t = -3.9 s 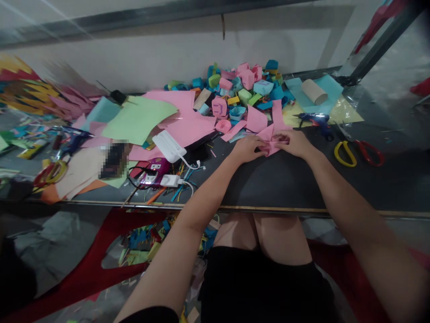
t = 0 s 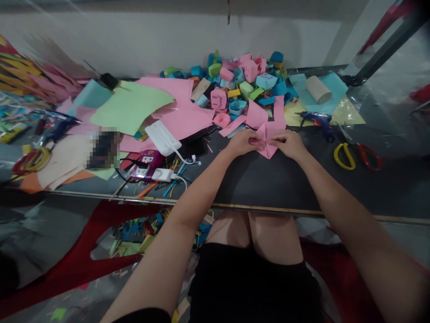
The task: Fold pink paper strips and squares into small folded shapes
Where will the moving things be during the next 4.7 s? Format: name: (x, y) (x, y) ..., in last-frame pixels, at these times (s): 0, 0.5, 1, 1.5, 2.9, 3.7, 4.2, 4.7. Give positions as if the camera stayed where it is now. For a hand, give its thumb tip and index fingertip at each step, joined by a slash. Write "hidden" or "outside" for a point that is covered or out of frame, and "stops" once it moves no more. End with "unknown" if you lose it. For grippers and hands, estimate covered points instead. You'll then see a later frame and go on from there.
left hand: (262, 148)/(262, 142) (262, 147)/(262, 142) (262, 147)/(262, 142) (262, 147)/(264, 141) (262, 147)/(263, 151) (261, 147)/(265, 144) (263, 147)/(264, 146) (262, 147)/(266, 148)

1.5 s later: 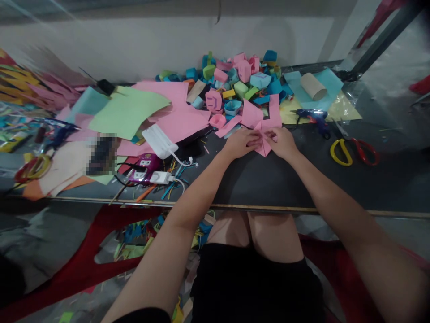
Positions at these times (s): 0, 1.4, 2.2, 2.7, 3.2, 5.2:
left hand: (258, 146)/(261, 140) (259, 147)/(260, 150) (258, 147)/(261, 143) (260, 146)/(261, 145) (259, 147)/(263, 147) (248, 126)/(244, 115)
right hand: (264, 137)/(261, 135) (262, 135)/(259, 134) (264, 142)/(264, 140) (263, 142)/(262, 141) (264, 141)/(263, 139) (269, 134)/(269, 125)

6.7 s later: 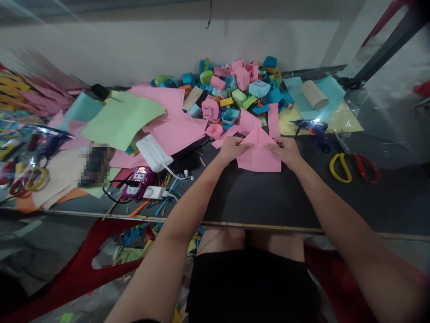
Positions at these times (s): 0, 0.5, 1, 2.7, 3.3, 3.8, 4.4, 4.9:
pink origami paper: (259, 151) (257, 151) (257, 156) (264, 160) (265, 166) (264, 167) stops
right hand: (262, 145)/(269, 149) (260, 144)/(268, 149) (258, 149)/(267, 154) (261, 154)/(265, 153) (260, 162)/(270, 161) (259, 163)/(273, 161) (259, 166)/(271, 164) (257, 163)/(274, 161)

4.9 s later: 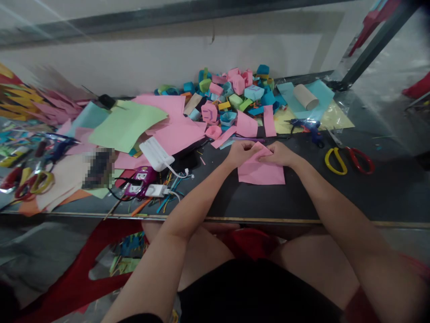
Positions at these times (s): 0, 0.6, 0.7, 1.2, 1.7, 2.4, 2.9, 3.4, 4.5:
right hand: (255, 160)/(271, 158) (253, 158)/(271, 158) (253, 157)/(271, 157) (255, 151)/(270, 156) (255, 151)/(259, 155) (256, 150)/(260, 153) (255, 148)/(258, 151) (254, 149)/(257, 152) (261, 138)/(264, 143)

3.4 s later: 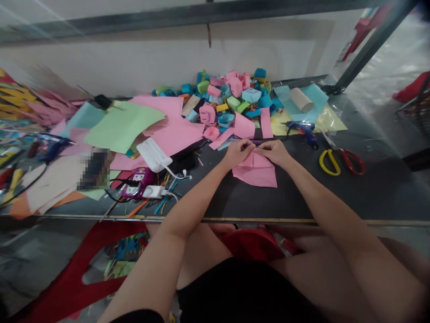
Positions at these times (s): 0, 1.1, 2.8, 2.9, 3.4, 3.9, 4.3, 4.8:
pink origami paper: (255, 169) (260, 163) (261, 166) (261, 166) (262, 164) (256, 149) stops
left hand: (254, 145)/(251, 150) (258, 146)/(245, 156) (256, 149)/(255, 154) (256, 149)/(254, 154) (256, 149)/(253, 154) (247, 141)/(246, 141) (240, 143)/(242, 143) (249, 159)/(249, 156)
right hand: (252, 151)/(254, 154) (258, 140)/(261, 145) unknown

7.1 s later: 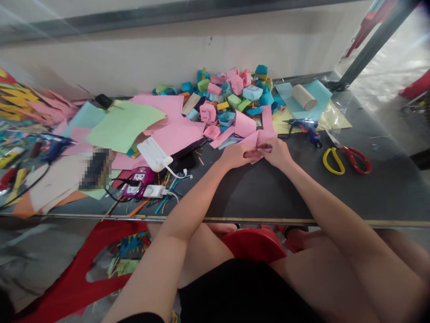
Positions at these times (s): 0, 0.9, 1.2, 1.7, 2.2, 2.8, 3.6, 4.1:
pink origami paper: (258, 144) (261, 144) (260, 143) (261, 145) (264, 158) (254, 156) (252, 156) (254, 150)
left hand: (256, 158)/(253, 153) (257, 158)/(258, 152) (255, 157)/(256, 148) (246, 155)/(258, 152) (254, 160)/(256, 160) (244, 149)/(251, 154) stops
right hand: (259, 149)/(257, 147) (270, 148)/(275, 145) (274, 146)/(272, 143) (278, 137)/(270, 136) (268, 148)/(262, 143) (267, 152)/(260, 147) (261, 165)/(259, 168) (261, 156)/(266, 160)

